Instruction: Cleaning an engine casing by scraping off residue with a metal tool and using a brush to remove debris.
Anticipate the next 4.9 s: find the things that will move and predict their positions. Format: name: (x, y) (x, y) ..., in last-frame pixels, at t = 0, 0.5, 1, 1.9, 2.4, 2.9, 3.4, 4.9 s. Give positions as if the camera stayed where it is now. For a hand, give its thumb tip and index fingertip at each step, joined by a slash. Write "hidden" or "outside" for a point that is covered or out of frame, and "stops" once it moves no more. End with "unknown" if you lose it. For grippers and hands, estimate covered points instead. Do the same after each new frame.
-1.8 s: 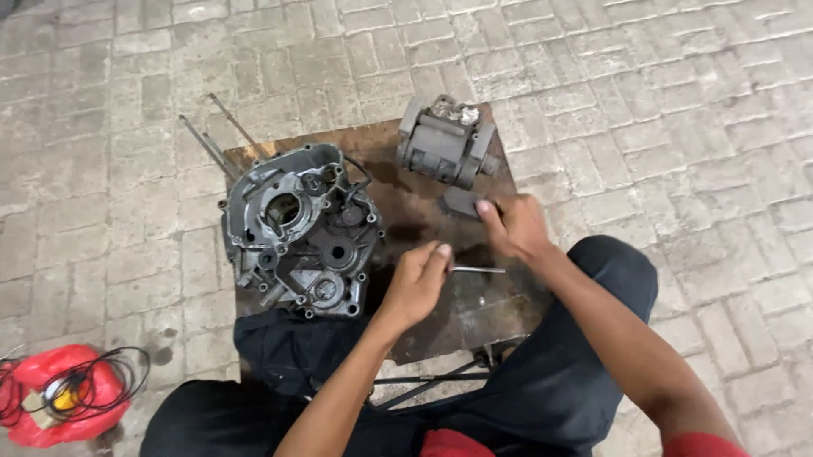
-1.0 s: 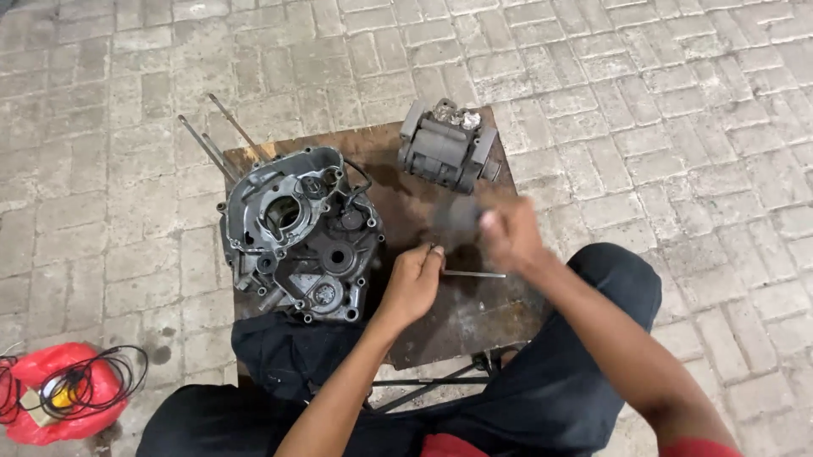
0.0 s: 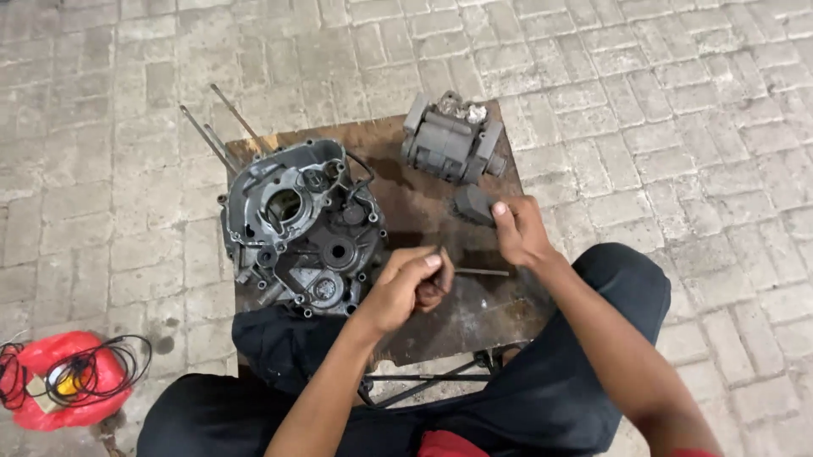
dark wire brush: (492, 212) (498, 212) (514, 210) (488, 229) (479, 211) (449, 218) stops
slim metal scraper: (440, 254) (437, 270) (448, 253) (444, 256) (442, 258) (419, 268) (446, 280) (354, 281)
left hand: (438, 258)/(447, 288) (433, 276)/(467, 294) (446, 247)/(454, 281) (448, 252)/(445, 283) (439, 257)/(440, 288) (408, 269)/(432, 261) (417, 276)/(427, 270) (253, 271)/(243, 269)
right hand: (501, 199)/(511, 229) (514, 192)/(508, 233) (534, 200)/(511, 232) (487, 213)/(497, 235) (474, 212)/(491, 211) (436, 253)/(444, 228) (464, 285)/(447, 267) (324, 280)/(326, 277)

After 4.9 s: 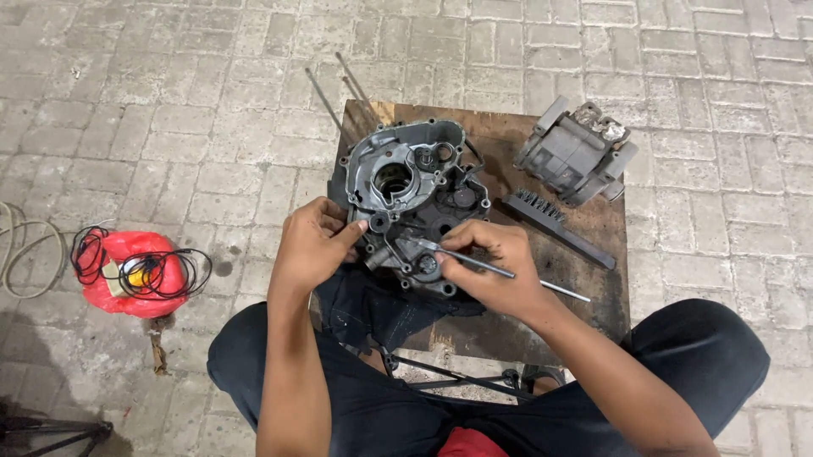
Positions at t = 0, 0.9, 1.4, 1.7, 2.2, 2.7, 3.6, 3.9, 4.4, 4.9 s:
slim metal scraper: (467, 260) (475, 262) (471, 259) (478, 234) (516, 196) (547, 255) (524, 254) (525, 262) (519, 272) (513, 264)
engine casing with long studs: (412, 204) (413, 210) (410, 207) (410, 193) (425, 177) (438, 177) stops
left hand: (363, 224)/(350, 220) (365, 235)/(348, 214) (360, 229)/(344, 202) (376, 223)/(352, 200) (418, 231)/(384, 217) (401, 217)/(405, 236) (440, 251)/(419, 243) stops
right hand: (438, 251)/(442, 249) (453, 263)/(483, 240) (455, 259)/(473, 234) (461, 234)/(475, 213) (507, 184)/(508, 176) (512, 241)/(519, 232) (490, 243)/(499, 247) (492, 255)/(501, 256) (493, 261)/(500, 263) (484, 246)/(492, 252)

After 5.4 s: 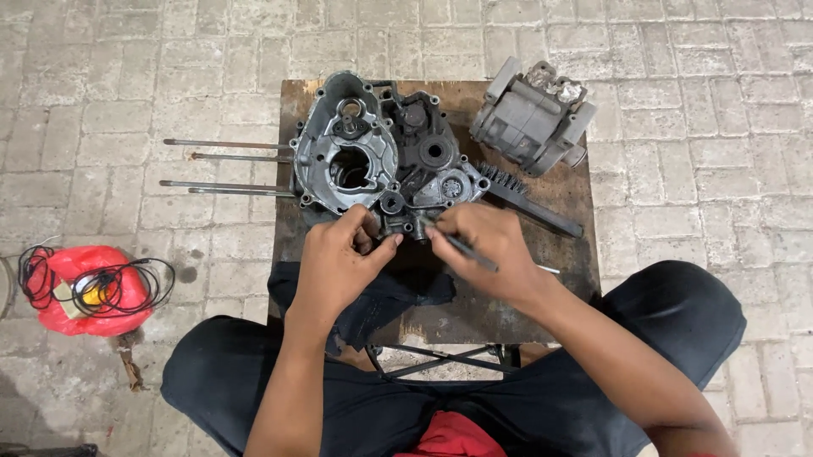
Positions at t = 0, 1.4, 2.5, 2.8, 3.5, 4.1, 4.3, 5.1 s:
slim metal scraper: (460, 246) (468, 260) (485, 237) (473, 243) (478, 249) (468, 251) (474, 248) (456, 235)
right hand: (434, 235)/(442, 241) (437, 249)/(447, 253) (449, 230)/(460, 226) (437, 235)/(446, 233) (448, 237)/(457, 239) (438, 239)/(447, 243) (440, 243)/(447, 239) (424, 224)/(446, 234)

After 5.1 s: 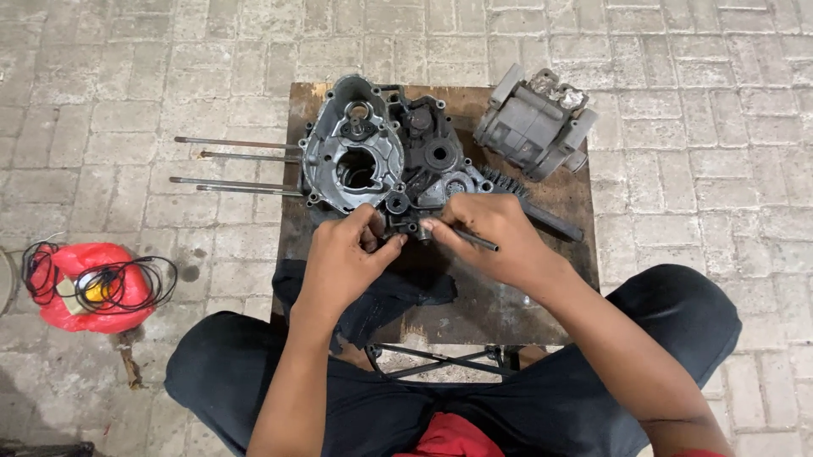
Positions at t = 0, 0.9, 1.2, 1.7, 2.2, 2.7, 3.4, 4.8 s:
slim metal scraper: (460, 234) (458, 243) (459, 242) (464, 237) (468, 238) (463, 242) (455, 261) (467, 249)
right hand: (429, 222)/(450, 233) (424, 233)/(454, 245) (425, 237)/(453, 246) (432, 234)/(448, 239) (440, 236)/(449, 238) (432, 235)/(450, 239) (425, 248)/(435, 251) (429, 245)/(443, 243)

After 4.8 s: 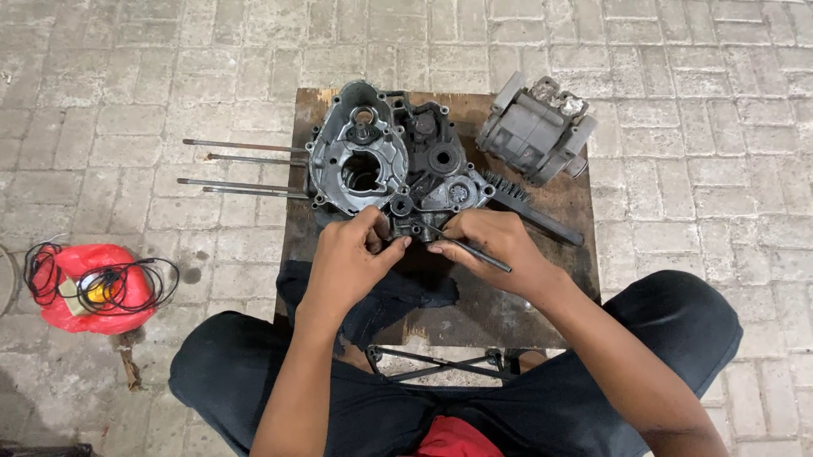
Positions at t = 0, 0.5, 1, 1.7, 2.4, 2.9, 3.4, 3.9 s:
dark wire brush: (532, 213) (532, 213) (532, 213) (532, 213) (592, 231) (626, 204) (607, 200) (558, 251)
slim metal scraper: (470, 250) (464, 253) (508, 232) (490, 254) (523, 228) (526, 233) (508, 228) hidden
left hand: (403, 243)/(385, 241) (404, 239)/(384, 239) (429, 255)/(416, 218) (464, 231)/(471, 230) (528, 228)/(542, 231) (529, 237)/(521, 253) (504, 232)/(503, 258) (523, 247)/(509, 286)
right hand: (433, 246)/(446, 244) (437, 238)/(437, 241) (475, 234)/(488, 230) (511, 258)/(533, 209) (598, 236)/(595, 237) (629, 201)/(636, 231) (610, 198)/(608, 220) (567, 243)/(556, 250)

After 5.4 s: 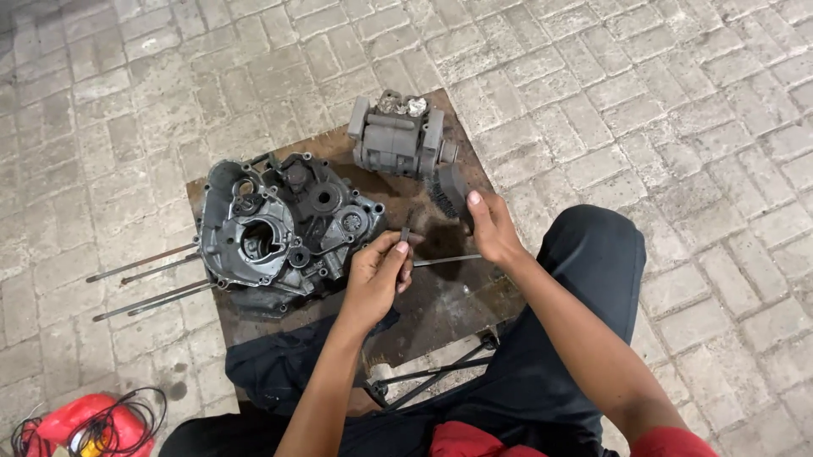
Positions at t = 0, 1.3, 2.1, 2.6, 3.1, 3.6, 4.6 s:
dark wire brush: (465, 207) (457, 200) (467, 194) (459, 230) (453, 193) (439, 216) (427, 220)
slim metal scraper: (403, 245) (408, 247) (407, 258) (405, 246) (411, 250) (398, 262) (471, 232)
left hand: (401, 246)/(420, 239) (406, 248)/(413, 272) (405, 256)/(422, 255) (405, 248)/(419, 253) (408, 249)/(424, 254) (401, 257)/(412, 250) (289, 271)/(305, 289)
right hand: (476, 191)/(467, 226) (455, 193)/(461, 196) (476, 179)/(477, 215) (468, 208)/(453, 227) (452, 184)/(473, 206) (421, 223)/(440, 208) (458, 208)/(434, 221)

